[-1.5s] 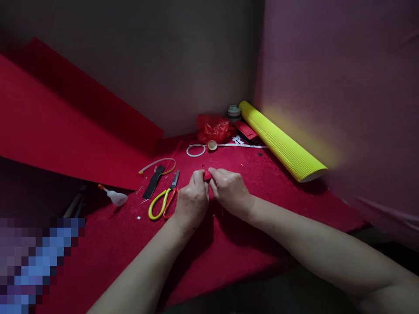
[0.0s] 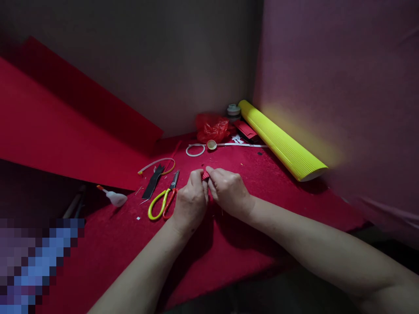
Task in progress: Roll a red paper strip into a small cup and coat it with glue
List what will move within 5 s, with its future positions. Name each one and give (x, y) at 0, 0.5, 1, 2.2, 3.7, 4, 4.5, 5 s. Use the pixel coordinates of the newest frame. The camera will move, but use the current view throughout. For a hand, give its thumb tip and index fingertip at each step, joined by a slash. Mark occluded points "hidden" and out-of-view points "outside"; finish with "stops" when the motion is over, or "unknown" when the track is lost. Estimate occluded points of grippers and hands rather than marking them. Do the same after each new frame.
left hand: (204, 178)/(204, 174) (205, 179)/(204, 176) (204, 179)/(206, 178) (204, 181)/(205, 180) (203, 183)/(205, 180) (202, 179)/(203, 177) (205, 180)/(203, 176) (208, 183)/(210, 181)
right hand: (210, 179)/(206, 174) (212, 178)/(209, 181) (212, 178)/(207, 181) (212, 180)/(208, 183) (211, 182)/(204, 180) (211, 179)/(202, 176) (206, 190)/(198, 170) (202, 191)/(197, 179)

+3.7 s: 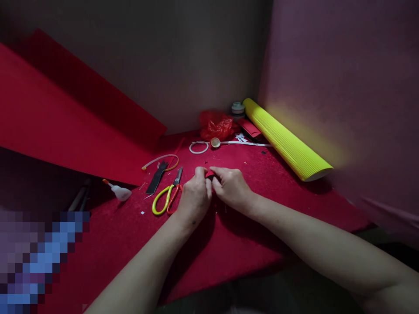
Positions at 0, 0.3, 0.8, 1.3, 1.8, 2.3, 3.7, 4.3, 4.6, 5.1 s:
small red paper cup: (209, 174) (208, 174) (207, 176) (208, 177) (207, 174) (198, 172) (206, 174) (210, 174) stops
right hand: (215, 179)/(208, 177) (215, 176)/(206, 173) (210, 187)/(203, 167) (206, 187)/(202, 175) (206, 185)/(205, 163) (212, 181)/(204, 164) (215, 178)/(205, 172) (213, 177)/(209, 179) stops

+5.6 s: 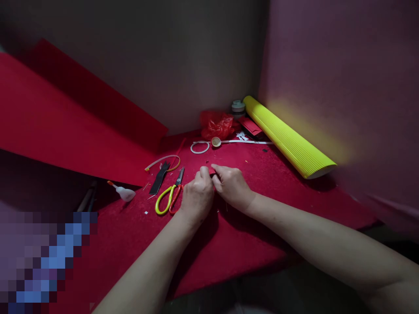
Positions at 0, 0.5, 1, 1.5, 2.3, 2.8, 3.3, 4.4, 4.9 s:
small red paper cup: (212, 172) (212, 172) (210, 176) (213, 178) stops
left hand: (205, 178)/(207, 179) (207, 177)/(208, 178) (206, 174)/(210, 173) (210, 175)/(211, 171) (208, 176)/(212, 176) stops
right hand: (215, 175)/(211, 174) (215, 177)/(211, 178) (214, 165)/(211, 174) (213, 168)/(209, 177) (214, 168)/(210, 176) (214, 169)/(210, 178) stops

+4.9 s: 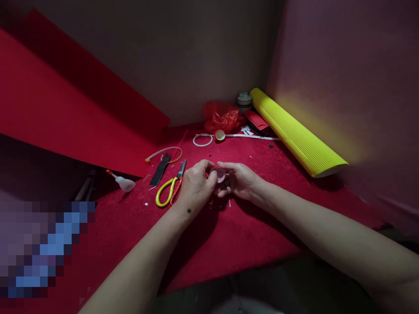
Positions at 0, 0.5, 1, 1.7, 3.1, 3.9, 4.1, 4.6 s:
small red paper cup: (219, 174) (220, 176) (220, 175) (219, 174) (219, 172) (215, 161) stops
left hand: (215, 171)/(216, 171) (215, 173)/(219, 173) (214, 172)/(218, 172) (212, 170)/(217, 171) (217, 167)/(213, 159) (208, 159)/(214, 157) (210, 163)/(214, 157) (207, 157)/(212, 159)
right hand: (218, 165)/(213, 173) (216, 166)/(213, 173) (218, 164)/(214, 173) (218, 164)/(213, 172) (218, 161)/(216, 168) (216, 168)/(217, 142) (216, 169)/(215, 143) (214, 173)/(214, 144)

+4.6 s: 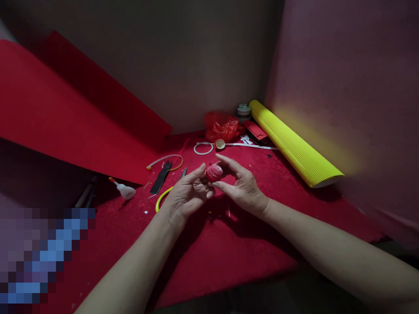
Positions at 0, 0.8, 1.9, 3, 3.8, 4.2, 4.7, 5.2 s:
small red paper cup: (214, 173) (216, 174) (219, 175) (218, 175) (219, 176) (221, 172) (226, 166) (226, 169)
left hand: (208, 167)/(212, 169) (211, 172)/(214, 170) (214, 176)/(214, 174) (214, 175)/(217, 173) (214, 176)/(214, 176) (209, 166)/(211, 175) (209, 173)/(210, 176) (213, 169)/(212, 171)
right hand: (214, 182)/(215, 155) (215, 184)/(212, 157) (216, 183)/(212, 160) (215, 183)/(213, 160) (214, 184)/(213, 160) (216, 179)/(216, 160) (231, 161)/(225, 163) (229, 159)/(220, 167)

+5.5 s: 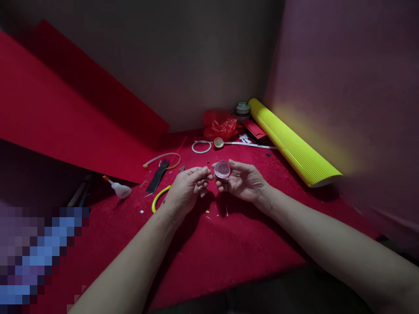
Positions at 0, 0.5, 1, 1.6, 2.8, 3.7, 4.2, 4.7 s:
small red paper cup: (223, 170) (219, 172) (225, 163) (225, 162) (230, 158) (228, 163) (228, 163) (226, 167)
white glue bottle with orange tip: (120, 190) (120, 190) (120, 190) (120, 190) (120, 190) (120, 190) (120, 190) (112, 188)
left hand: (211, 170)/(211, 172) (203, 167)/(202, 167) (175, 157)/(174, 155) (155, 152)/(152, 149) (209, 181)/(209, 182) (217, 185)/(219, 189) (99, 190)/(80, 185) (127, 185)/(122, 188)
right hand: (226, 162)/(217, 167) (224, 171)/(218, 162) (230, 164)/(227, 156) (230, 164)/(228, 156) (233, 157)/(233, 152) (232, 159)/(226, 158) (234, 159)/(226, 158) (231, 162)/(221, 162)

